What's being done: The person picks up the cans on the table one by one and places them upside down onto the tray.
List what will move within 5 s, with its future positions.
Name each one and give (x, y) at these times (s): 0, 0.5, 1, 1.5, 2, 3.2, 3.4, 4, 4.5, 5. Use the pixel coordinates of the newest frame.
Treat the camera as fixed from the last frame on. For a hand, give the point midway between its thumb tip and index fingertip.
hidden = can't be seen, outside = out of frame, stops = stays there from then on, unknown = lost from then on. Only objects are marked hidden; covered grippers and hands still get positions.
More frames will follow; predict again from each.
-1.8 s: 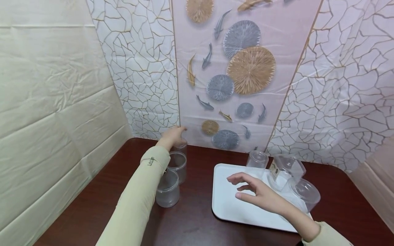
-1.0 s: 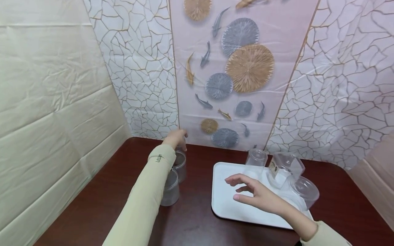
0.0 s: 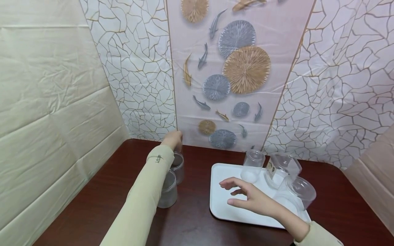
slim clear plastic jar: (178, 145) (176, 144) (177, 142) (180, 144) (181, 140) (190, 146) (192, 149) (199, 158) (206, 165) (217, 173)
left hand: (184, 146) (183, 141) (183, 139) (184, 141) (184, 136) (188, 144) (189, 147) (194, 155) (200, 161) (209, 169)
right hand: (227, 192) (230, 190) (232, 189) (235, 192) (236, 187) (244, 173) (245, 172) (250, 162) (253, 156) (250, 155)

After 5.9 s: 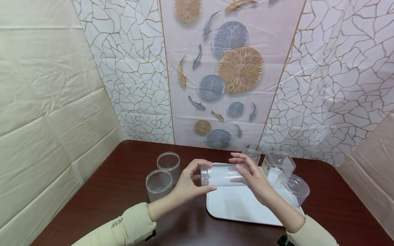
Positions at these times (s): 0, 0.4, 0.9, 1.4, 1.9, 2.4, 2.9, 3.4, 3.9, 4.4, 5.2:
slim clear plastic jar: (223, 176) (224, 176) (220, 176) (219, 175) (224, 173) (225, 173) (227, 175) (231, 174) (234, 174) (242, 177) (246, 181)
left hand: (217, 176) (218, 176) (213, 174) (209, 175) (200, 171) (190, 167) (181, 158) (175, 158) (171, 160) (171, 164) (170, 165)
right hand: (236, 159) (234, 161) (232, 168) (231, 168) (237, 165) (238, 165) (239, 166) (241, 163) (241, 162) (241, 166) (246, 168)

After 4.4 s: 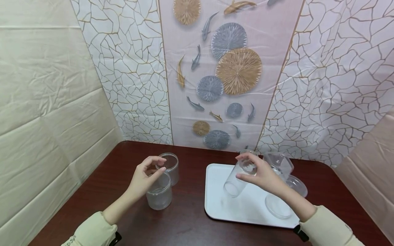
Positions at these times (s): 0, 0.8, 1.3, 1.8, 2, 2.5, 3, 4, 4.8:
slim clear plastic jar: (240, 178) (245, 182) (249, 188) (252, 190) stops
right hand: (239, 167) (244, 169) (247, 178) (249, 180) (248, 181) (250, 185) (247, 185) (246, 175) (237, 178)

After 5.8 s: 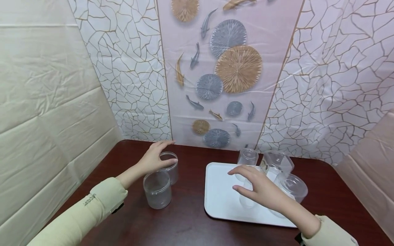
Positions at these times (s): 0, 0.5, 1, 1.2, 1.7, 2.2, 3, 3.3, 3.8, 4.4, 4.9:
wide clear plastic jar: (167, 168) (167, 168) (167, 168) (167, 168) (167, 168) (168, 168) (170, 164) (174, 162) (180, 158) (184, 157) (187, 155)
left hand: (181, 150) (184, 151) (182, 156) (181, 157) (182, 161) (180, 162) (180, 156) (182, 155) (184, 152) stops

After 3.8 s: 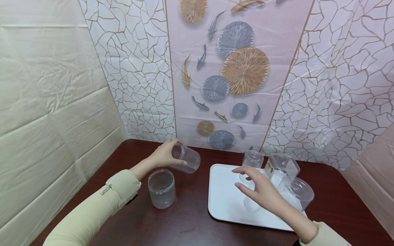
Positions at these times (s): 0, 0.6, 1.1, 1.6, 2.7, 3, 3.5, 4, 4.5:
wide clear plastic jar: (185, 159) (190, 158) (193, 155) (201, 157) (217, 164) (218, 167) (218, 171) (218, 175) (216, 178)
left hand: (189, 153) (191, 153) (191, 152) (195, 153) (209, 160) (210, 163) (210, 167) (211, 171) (209, 175)
right hand: (238, 176) (240, 172) (242, 169) (242, 165) (241, 160) (240, 161) (237, 164) (237, 168) (234, 169)

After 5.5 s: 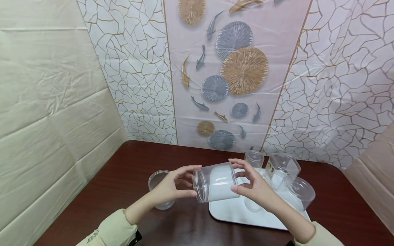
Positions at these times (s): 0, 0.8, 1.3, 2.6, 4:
wide clear plastic jar: (216, 182) (216, 187) (214, 188) (213, 188) (220, 164)
left hand: (202, 178) (194, 178) (184, 174) (176, 176) (174, 179)
right hand: (233, 172) (232, 175) (230, 177) (224, 176) (223, 154)

